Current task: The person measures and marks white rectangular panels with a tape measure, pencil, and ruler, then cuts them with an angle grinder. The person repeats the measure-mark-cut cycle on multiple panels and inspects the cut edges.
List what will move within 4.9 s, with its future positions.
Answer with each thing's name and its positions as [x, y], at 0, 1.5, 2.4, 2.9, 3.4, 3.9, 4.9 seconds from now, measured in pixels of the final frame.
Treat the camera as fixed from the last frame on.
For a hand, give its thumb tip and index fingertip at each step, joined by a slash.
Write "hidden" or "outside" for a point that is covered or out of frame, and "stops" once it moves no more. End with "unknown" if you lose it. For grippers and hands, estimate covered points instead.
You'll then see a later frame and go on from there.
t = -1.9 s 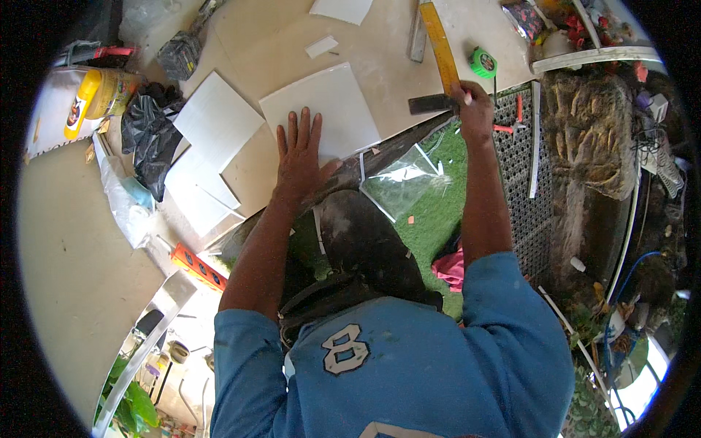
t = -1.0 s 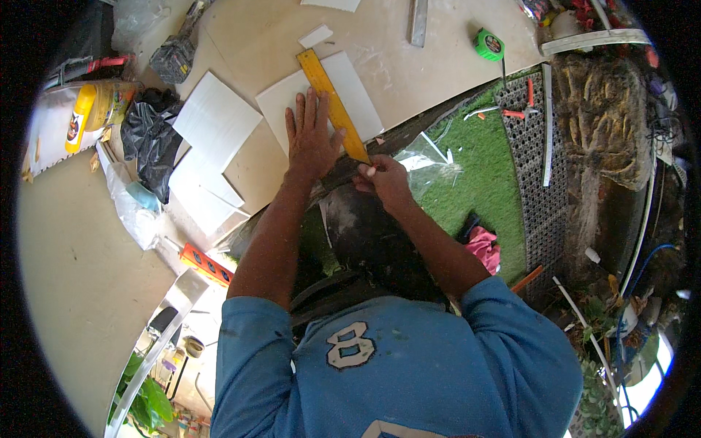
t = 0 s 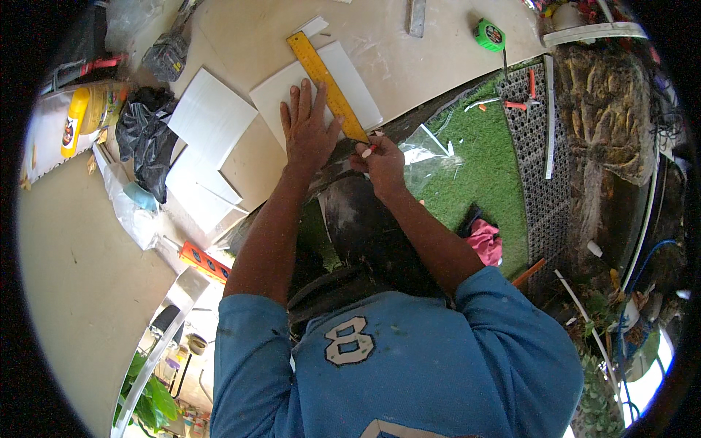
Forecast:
white square panel: [318, 97] [316, 97] [309, 98] [315, 98] [310, 101] [317, 100] [207, 189]
yellow try square: [328, 88] [325, 87] [325, 87] [325, 87] [342, 72] [386, 12] [373, 13]
red pencil: [370, 147] [399, 143] [332, 63] [384, 141] [405, 169] [365, 115] [288, 28]
left hand: [340, 118]/[322, 83] [340, 119]/[321, 84] [338, 119]/[325, 81] [339, 117]/[326, 79] [320, 114]/[298, 84] [282, 122]/[271, 131] [199, 227]/[197, 212]
right hand: [359, 145]/[361, 140] [380, 138]/[379, 129] [332, 62]/[328, 52] [379, 133]/[377, 129] [376, 127]/[372, 127] [406, 61]/[418, 64] [218, 1]/[229, 2]

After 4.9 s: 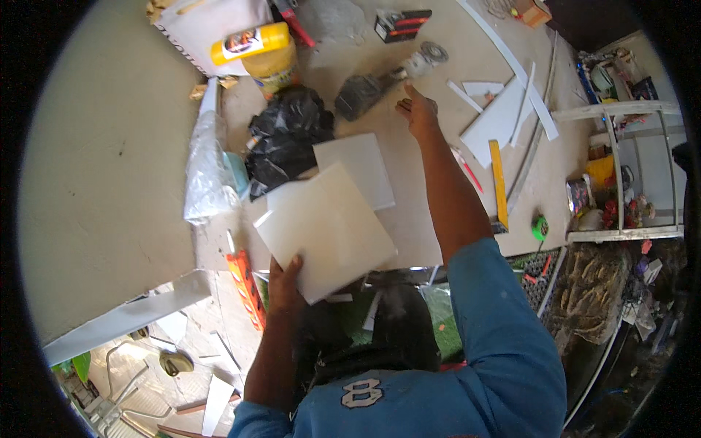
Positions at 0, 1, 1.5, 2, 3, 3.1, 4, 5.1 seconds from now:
white square panel: [325, 231] [329, 171] [330, 167] [332, 166] [334, 170] [334, 170] [335, 167] [342, 169]
cordless angle grinder: [386, 81] [430, 250] [435, 243] stops
left hand: [299, 256]/[293, 240] [301, 192]/[300, 181] [302, 182]/[301, 174] stops
right hand: [408, 88]/[408, 94] [432, 281]/[449, 251] [441, 268]/[456, 244] stops

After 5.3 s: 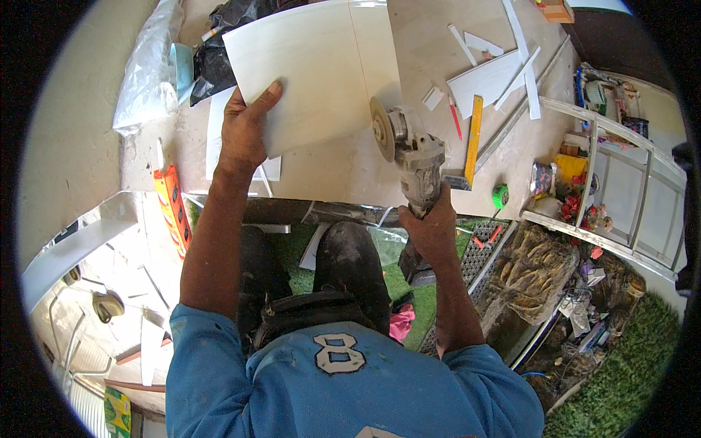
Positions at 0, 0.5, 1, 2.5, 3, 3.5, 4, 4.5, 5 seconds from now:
white square panel: [317, 74] [319, 77] [316, 80] [142, 132] [149, 219] [185, 190] [173, 186] [176, 171] [173, 178]
cordless angle grinder: [417, 177] [418, 176] [429, 175] [414, 218] [418, 244] [368, 249] [336, 220] [256, 191] [259, 192]
left hand: [279, 86]/[278, 77] [281, 89]/[281, 80] [282, 94]/[283, 86] [122, 183]/[118, 164] [135, 243]/[134, 230] [162, 205]/[169, 193] [153, 201]/[157, 190] [155, 191]/[144, 190] [171, 187]/[143, 184]
right hand: [404, 211]/[428, 186] [404, 209]/[427, 186] [405, 210]/[432, 184] [400, 261]/[398, 236] [406, 278]/[406, 254] [361, 292]/[370, 264] [330, 270]/[344, 232] [273, 238]/[281, 198] [274, 234]/[286, 202]

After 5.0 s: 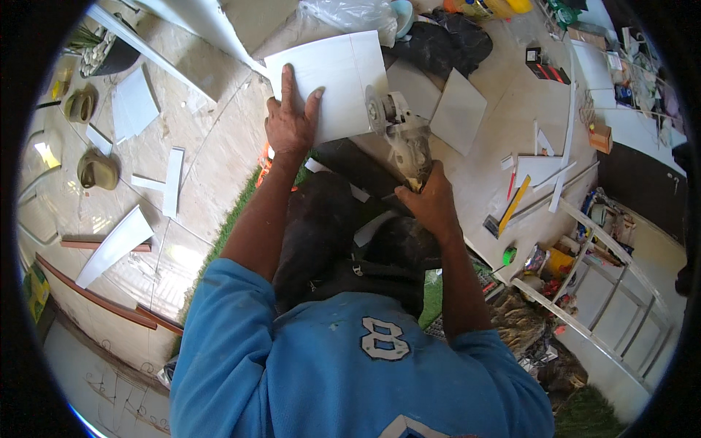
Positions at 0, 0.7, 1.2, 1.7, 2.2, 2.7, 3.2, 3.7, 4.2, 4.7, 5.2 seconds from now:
cordless angle grinder: [407, 151] [410, 154] [410, 153] [410, 150] [410, 149] [410, 142] [410, 135] [408, 127] [407, 121] [404, 113] [403, 106]
right hand: [401, 189]/[422, 172] [400, 190]/[423, 172] [399, 190]/[424, 173] [397, 187]/[423, 169] [397, 185]/[420, 169] [396, 179]/[419, 165] [394, 172]/[418, 158] [393, 164]/[416, 148] [391, 158]/[416, 140] [389, 148]/[414, 133] [386, 140]/[413, 126]

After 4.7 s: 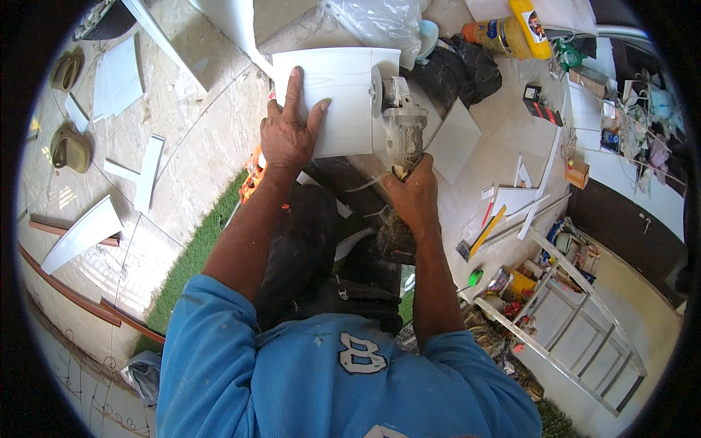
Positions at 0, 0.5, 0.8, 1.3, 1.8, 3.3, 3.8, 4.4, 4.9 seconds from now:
white square panel: [335, 102] [334, 102] [332, 102] [328, 103] [325, 103] [501, 148] [532, 283] [527, 364] [533, 387]
cordless angle grinder: [403, 136] [404, 129] [404, 124] [404, 118] [406, 109] [484, 191] [510, 284] stops
right hand: [388, 174]/[414, 162] [386, 166]/[414, 155] [386, 160]/[414, 149] [387, 155]/[415, 142] [390, 139]/[410, 131] [505, 179]/[507, 183] [623, 335]/[631, 332] [605, 429]/[611, 422] [600, 423]/[604, 421]

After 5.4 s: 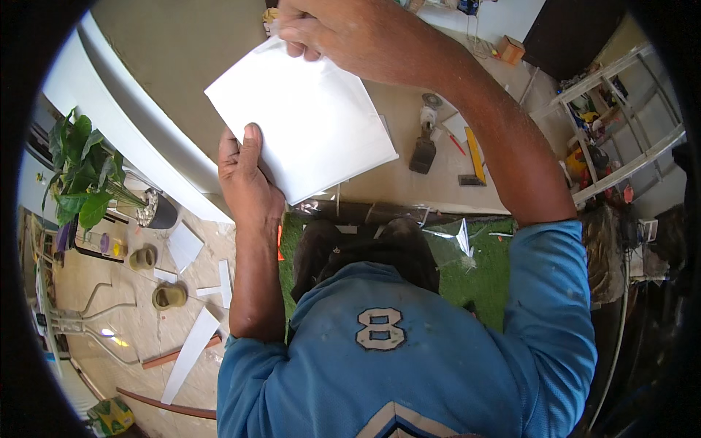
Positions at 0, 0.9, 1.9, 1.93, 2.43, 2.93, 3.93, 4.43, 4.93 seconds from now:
white square panel: [305, 120] [338, 143] [347, 131] [353, 131] [361, 107] [371, 107] [352, 89] [344, 135] [353, 150]
clear protective film: [279, 49] [258, 150] [223, 148] [223, 159] [311, 186] hidden hidden hidden hidden
left hand: [251, 127]/[253, 112] [271, 132]/[278, 118] [241, 173]/[247, 175] [233, 182]/[239, 185] [302, 231]/[298, 209] [324, 150]/[339, 152] [337, 152]/[343, 134] [322, 165]/[320, 146] [323, 169]/[325, 154]
right hand: [300, 39]/[315, 34] [200, 112]/[196, 109] [387, 163]/[382, 152] [392, 161]/[387, 153] [389, 153]/[378, 145] [376, 177]/[367, 179] [375, 145]/[391, 126] [414, 121]/[411, 129] [437, 107]/[414, 122]

